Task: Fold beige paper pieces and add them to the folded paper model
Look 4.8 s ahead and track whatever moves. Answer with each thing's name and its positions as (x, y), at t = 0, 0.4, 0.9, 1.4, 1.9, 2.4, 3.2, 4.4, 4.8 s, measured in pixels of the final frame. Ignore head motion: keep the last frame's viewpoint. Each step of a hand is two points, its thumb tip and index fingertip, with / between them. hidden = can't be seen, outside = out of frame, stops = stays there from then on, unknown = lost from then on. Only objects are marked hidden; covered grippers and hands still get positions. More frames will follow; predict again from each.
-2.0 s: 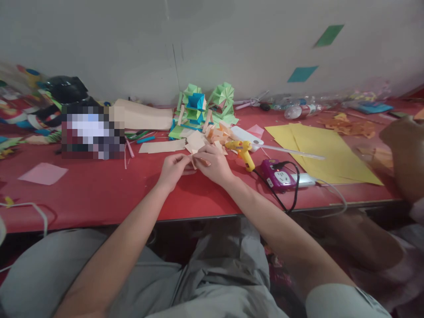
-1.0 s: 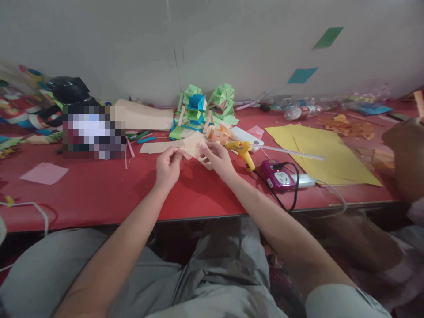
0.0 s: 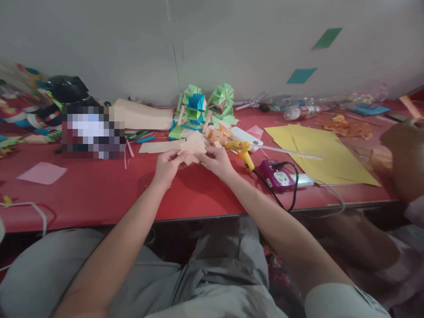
left hand: (190, 151)/(189, 154) (190, 152)/(188, 154) (193, 156)/(189, 150) (192, 158)/(185, 156) (193, 159)/(189, 155) (196, 162)/(193, 157) stops
right hand: (194, 152)/(204, 163) (198, 148)/(203, 158) (195, 152)/(202, 161) (197, 150)/(202, 158) (196, 151)/(200, 161) (197, 150)/(202, 163) (194, 153)/(201, 163) (198, 151)/(198, 156) (194, 154)/(199, 161)

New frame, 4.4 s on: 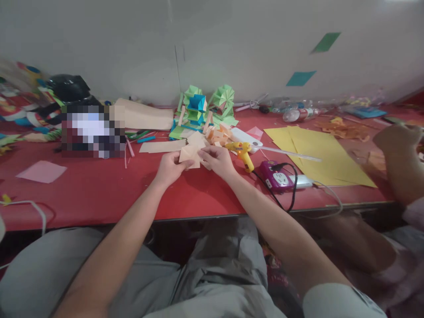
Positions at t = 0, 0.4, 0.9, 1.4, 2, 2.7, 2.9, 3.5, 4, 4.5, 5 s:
left hand: (197, 161)/(193, 156) (198, 162)/(195, 157) (199, 162)/(196, 159) (197, 160)/(193, 159) (188, 156)/(184, 147) (187, 159)/(183, 146) (190, 162)/(188, 146) (191, 161)/(189, 147) (193, 162)/(188, 151) (192, 155)/(188, 153) (192, 157)/(191, 153)
right hand: (199, 151)/(199, 156) (195, 154)/(199, 161) (196, 152)/(199, 160) (197, 151)/(200, 159) (194, 159)/(194, 150) (196, 155)/(195, 152) (195, 156)/(193, 152) (197, 157)/(191, 152) (196, 156)/(198, 154) (196, 156)/(198, 159) (196, 156)/(196, 157)

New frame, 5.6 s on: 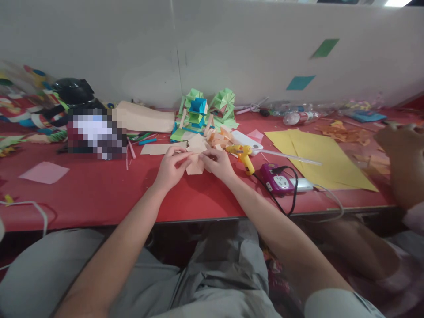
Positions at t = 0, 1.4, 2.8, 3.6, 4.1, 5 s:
folded beige paper piece: (195, 164) (194, 173) stops
left hand: (191, 160)/(193, 153) (193, 167)/(192, 168) (187, 169)/(193, 172) (190, 174)/(192, 175) (190, 173)/(191, 176) (190, 170)/(190, 171)
right hand: (199, 155)/(198, 158) (196, 166)/(198, 167) (198, 170)/(194, 174) (196, 174)/(197, 176) (197, 173)/(198, 176) (199, 170)/(196, 168)

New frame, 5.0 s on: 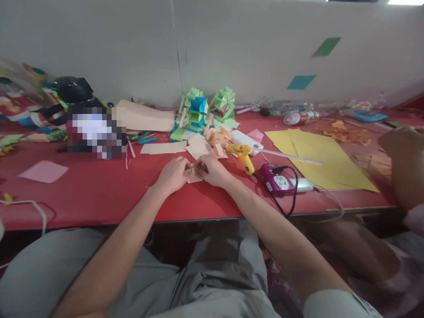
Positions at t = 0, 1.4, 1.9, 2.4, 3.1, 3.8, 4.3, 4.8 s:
folded beige paper piece: (194, 174) (195, 162) (194, 167) stops

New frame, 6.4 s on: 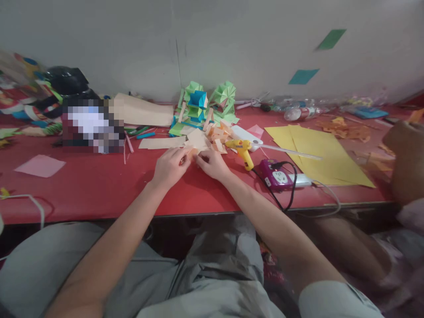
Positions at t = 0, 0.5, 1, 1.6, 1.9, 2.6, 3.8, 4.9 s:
folded beige paper piece: (193, 154) (190, 155) (192, 160) (195, 163) (195, 165) (197, 162) (191, 159) (191, 156)
left hand: (187, 155)/(192, 152) (188, 154)/(190, 145) (190, 152)/(189, 155) (193, 158)/(191, 160) (193, 159)/(192, 162) (194, 158)/(192, 159) (189, 155)/(190, 155) (183, 152)/(186, 154)
right hand: (193, 156)/(200, 166) (198, 158)/(197, 160) (193, 155)/(192, 158) (192, 156)/(191, 160) (192, 156)/(195, 164) (197, 150)/(197, 157) stops

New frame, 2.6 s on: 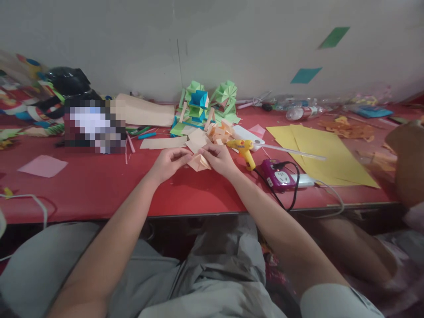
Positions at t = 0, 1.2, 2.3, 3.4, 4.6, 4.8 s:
folded beige paper piece: (198, 162) (192, 159) (192, 156) (193, 158) (190, 149) (191, 149)
left hand: (195, 159)/(193, 159) (191, 155)/(191, 155) (184, 152)/(187, 154) (190, 156)/(190, 158) (193, 157)/(191, 139) (193, 158)/(194, 141)
right hand: (198, 150)/(198, 157) (193, 156)/(196, 155) (196, 154)/(198, 156) (195, 156)/(201, 151) stops

